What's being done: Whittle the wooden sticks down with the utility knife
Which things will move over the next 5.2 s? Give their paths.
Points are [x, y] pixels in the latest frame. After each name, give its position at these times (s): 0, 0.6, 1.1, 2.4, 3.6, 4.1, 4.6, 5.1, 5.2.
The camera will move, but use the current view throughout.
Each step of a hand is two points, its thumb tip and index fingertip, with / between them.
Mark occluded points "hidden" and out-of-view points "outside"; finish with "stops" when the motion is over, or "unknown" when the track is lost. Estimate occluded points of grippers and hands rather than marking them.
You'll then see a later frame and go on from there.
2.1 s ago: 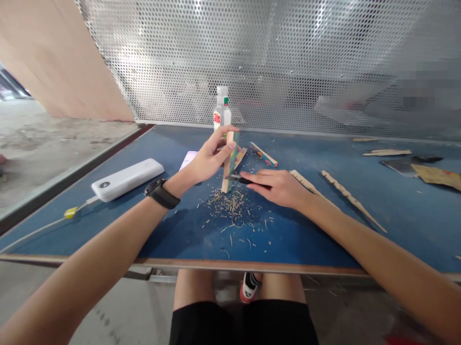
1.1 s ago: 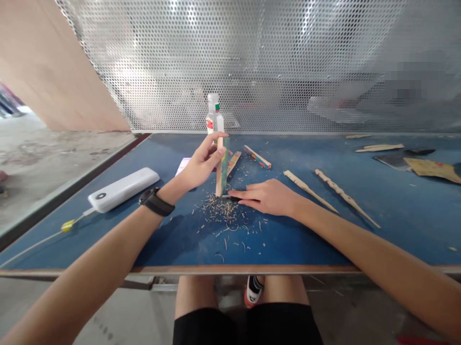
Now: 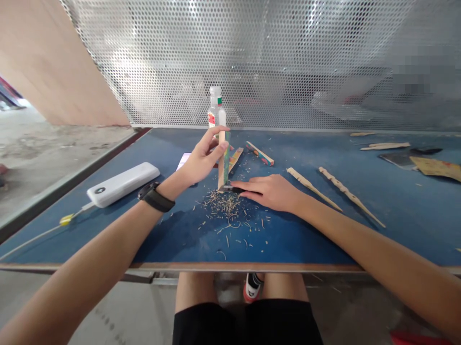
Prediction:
orange and black utility knife: [244, 191] [247, 178] [247, 188] [256, 188] [254, 190] [253, 183] [249, 190] [252, 184] [252, 185]
right hand: [242, 192]/[230, 182] [247, 180]/[236, 169] [244, 190]/[233, 181] [251, 191]/[241, 182] [252, 192]/[240, 184] [253, 186]/[240, 176] [249, 192]/[237, 184] [251, 187]/[237, 177] [251, 188]/[238, 178]

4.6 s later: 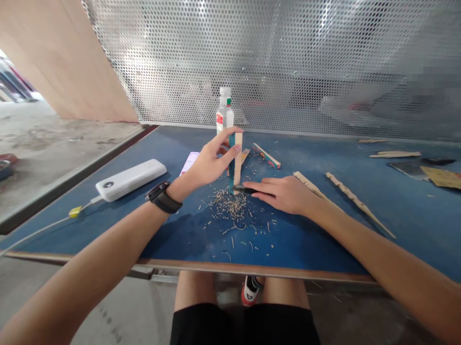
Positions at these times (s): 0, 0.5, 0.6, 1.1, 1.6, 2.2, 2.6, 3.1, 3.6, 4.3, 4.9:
orange and black utility knife: [256, 192] [259, 186] [259, 186] [259, 197] [259, 181] [256, 183] [254, 197] [254, 185] [249, 193] [254, 188] [253, 185]
left hand: [240, 148]/[246, 135] [240, 149]/[245, 135] [240, 148]/[245, 135] [235, 146]/[238, 134] [241, 148]/[247, 134] [238, 146]/[243, 133] [237, 145]/[241, 134] [233, 146]/[241, 135] [238, 145]/[240, 136] stops
right hand: [255, 194]/[243, 185] [258, 189]/[244, 178] [258, 189]/[244, 179] [257, 200]/[243, 192] [260, 186]/[247, 173] [256, 186]/[243, 175] [253, 199]/[238, 193] [254, 186]/[242, 174] [248, 194]/[234, 185] [251, 189]/[239, 178] [251, 188]/[239, 177]

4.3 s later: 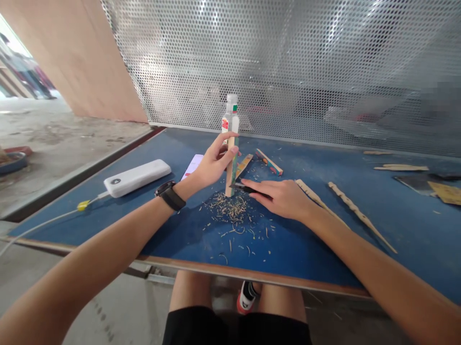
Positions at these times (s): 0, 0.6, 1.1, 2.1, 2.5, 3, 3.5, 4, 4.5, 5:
orange and black utility knife: [254, 193] [254, 190] [254, 205] [258, 203] [258, 190] [256, 202] [254, 198] [292, 172] [296, 181] [301, 171]
carved pointed wooden stick: [321, 203] [321, 203] [321, 203] [321, 203] [321, 203] [321, 203] [321, 203] [321, 203] [323, 200] [295, 180]
right hand: [252, 194]/[241, 182] [251, 193]/[240, 182] [251, 204]/[238, 195] [254, 204]/[242, 196] [258, 193]/[246, 183] [255, 204]/[242, 197] [254, 198]/[242, 190] [284, 182]/[291, 181] [295, 190]/[301, 186] [288, 169]/[282, 173]

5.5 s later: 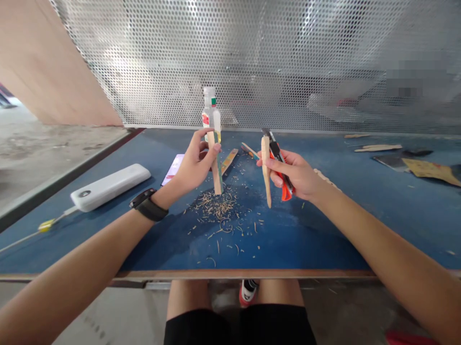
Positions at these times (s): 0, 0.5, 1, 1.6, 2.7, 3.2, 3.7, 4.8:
orange and black utility knife: [279, 166] [282, 165] [280, 168] [277, 167] [274, 167] [273, 168] [274, 169] [247, 206]
right hand: [263, 161]/[260, 161] [260, 165]/[269, 163] [258, 163]/[258, 162] [254, 169]/[259, 165] [253, 171]/[262, 172] [252, 172]/[259, 172] [254, 168]/[259, 170] [241, 212]/[236, 205]

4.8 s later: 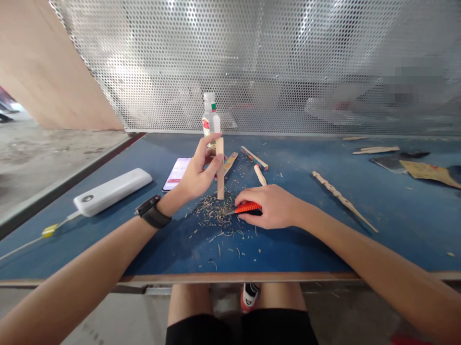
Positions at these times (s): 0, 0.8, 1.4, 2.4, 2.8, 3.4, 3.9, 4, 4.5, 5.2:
orange and black utility knife: [248, 209] [259, 197] [272, 173] [268, 175] [266, 175] [264, 176] stops
carved pointed wooden stick: [264, 183] [264, 183] [266, 188] [252, 174] [251, 175] [249, 176] stops
left hand: [222, 156]/[223, 137] [223, 157]/[222, 138] [224, 158]/[222, 138] [222, 157]/[221, 138] [225, 159]/[222, 139] [233, 165]/[225, 139] [236, 169]/[225, 139] stops
right hand: [241, 216]/[236, 209] [252, 207]/[249, 203] [259, 185]/[269, 184] [251, 179]/[256, 179] [250, 179]/[258, 183] [248, 181]/[255, 182] stops

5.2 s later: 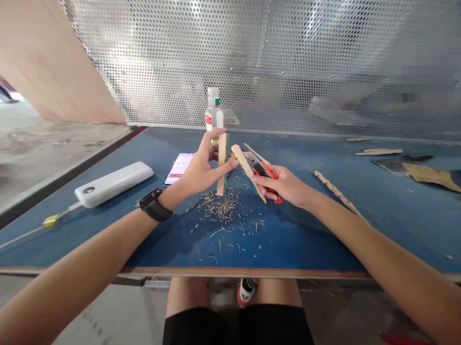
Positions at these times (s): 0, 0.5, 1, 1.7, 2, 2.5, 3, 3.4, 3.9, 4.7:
orange and black utility knife: [265, 174] [265, 174] [265, 175] [265, 174] [265, 175] [265, 175] [265, 171] [263, 184] [254, 183] [252, 186]
carved pointed wooden stick: [249, 173] [249, 173] [249, 174] [249, 173] [249, 173] [249, 173] [248, 186] [247, 211] stops
left hand: [238, 166]/[228, 134] [238, 165]/[228, 134] [238, 166]/[229, 134] [237, 165]/[229, 135] [238, 165]/[229, 134] [238, 165]/[229, 135] [229, 151]/[228, 134] [227, 150]/[230, 133] [222, 147]/[227, 135] [228, 149]/[229, 137]
right hand: [249, 179]/[256, 181] [249, 179]/[255, 180] [249, 178]/[255, 181] [250, 179]/[255, 180] [250, 179]/[255, 180] [249, 179]/[256, 181] [250, 176]/[260, 179] [249, 188]/[250, 182] [246, 189]/[249, 190] [245, 194]/[239, 192]

